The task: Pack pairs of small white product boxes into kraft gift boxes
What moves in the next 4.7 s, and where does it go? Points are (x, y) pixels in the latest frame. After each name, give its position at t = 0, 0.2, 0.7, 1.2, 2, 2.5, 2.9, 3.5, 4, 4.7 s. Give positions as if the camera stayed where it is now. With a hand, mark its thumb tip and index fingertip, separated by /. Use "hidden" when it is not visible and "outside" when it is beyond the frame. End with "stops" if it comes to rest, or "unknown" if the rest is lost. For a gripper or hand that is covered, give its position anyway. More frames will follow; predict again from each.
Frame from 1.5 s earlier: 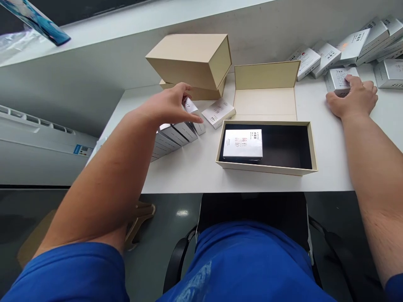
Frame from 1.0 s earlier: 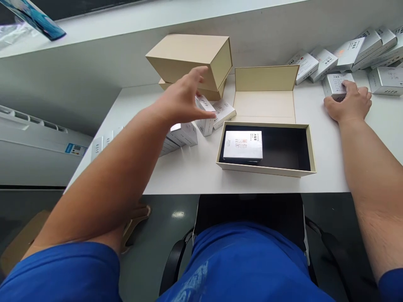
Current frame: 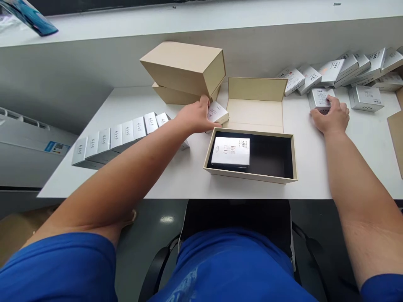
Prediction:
small white product box: (220, 117) (219, 117) (238, 101) (277, 158) (275, 169) (279, 170) (273, 171) (273, 168) (273, 168) hidden
small white product box: (213, 112) (214, 111) (222, 88) (276, 144) (277, 159) (281, 153) (275, 160) (279, 145) (275, 159) (278, 161)
left hand: (220, 127)/(209, 106) (216, 131)/(206, 106) (217, 124)/(219, 78) (258, 160)/(272, 136) (262, 170)/(282, 145) (264, 165)/(281, 138) (258, 169)/(279, 151) (266, 158)/(276, 132) (260, 170)/(269, 149) (256, 166)/(260, 153)

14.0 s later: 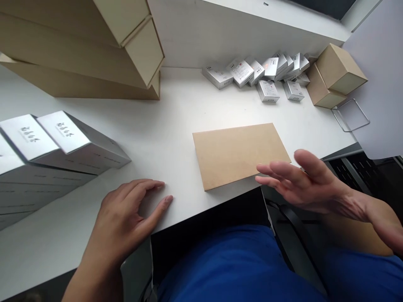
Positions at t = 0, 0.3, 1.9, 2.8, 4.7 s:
kraft gift box with hinged lid: (239, 155) (239, 155) (239, 155) (244, 154) (215, 161)
left hand: (168, 196)/(161, 188) (167, 196)/(161, 188) (179, 199)/(166, 186) (201, 189)/(190, 186) (223, 223)/(235, 191)

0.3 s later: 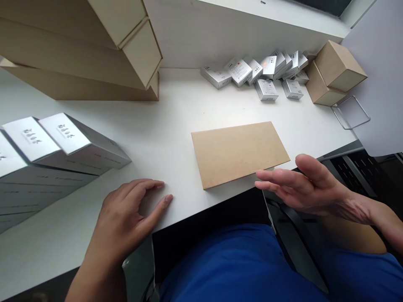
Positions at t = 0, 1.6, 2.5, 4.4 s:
kraft gift box with hinged lid: (238, 154) (238, 154) (241, 152) (214, 160)
left hand: (167, 195)/(161, 187) (179, 198)/(166, 185) (200, 188)/(190, 185) (222, 221)/(233, 189)

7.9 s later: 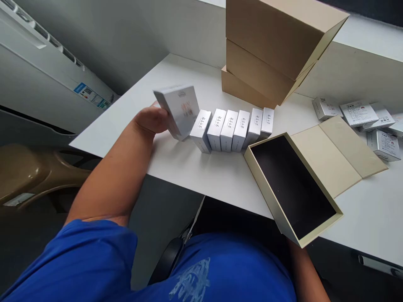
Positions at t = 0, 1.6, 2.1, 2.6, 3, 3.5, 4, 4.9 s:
kraft gift box with hinged lid: hidden hidden (280, 174) (284, 185) (274, 176) (269, 176) (269, 176) (264, 174)
pair of small white product boxes: (178, 112) (166, 132) (171, 136) (231, 160) (283, 180) (264, 149) (268, 159) (268, 159)
pair of small white product boxes: (260, 126) (260, 126) (260, 126) (260, 126) (260, 126) (260, 126) (260, 126) (269, 125)
left hand: (167, 113)/(178, 104) (172, 150)/(170, 104) (180, 149)/(179, 118) unknown

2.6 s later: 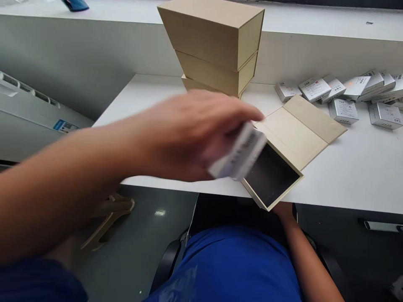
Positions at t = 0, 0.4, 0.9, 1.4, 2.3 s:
kraft gift box with hinged lid: (272, 170) (261, 165) (257, 166) (256, 165) (252, 165)
pair of small white product boxes: (205, 156) (256, 163) (234, 139) (235, 147) (235, 147)

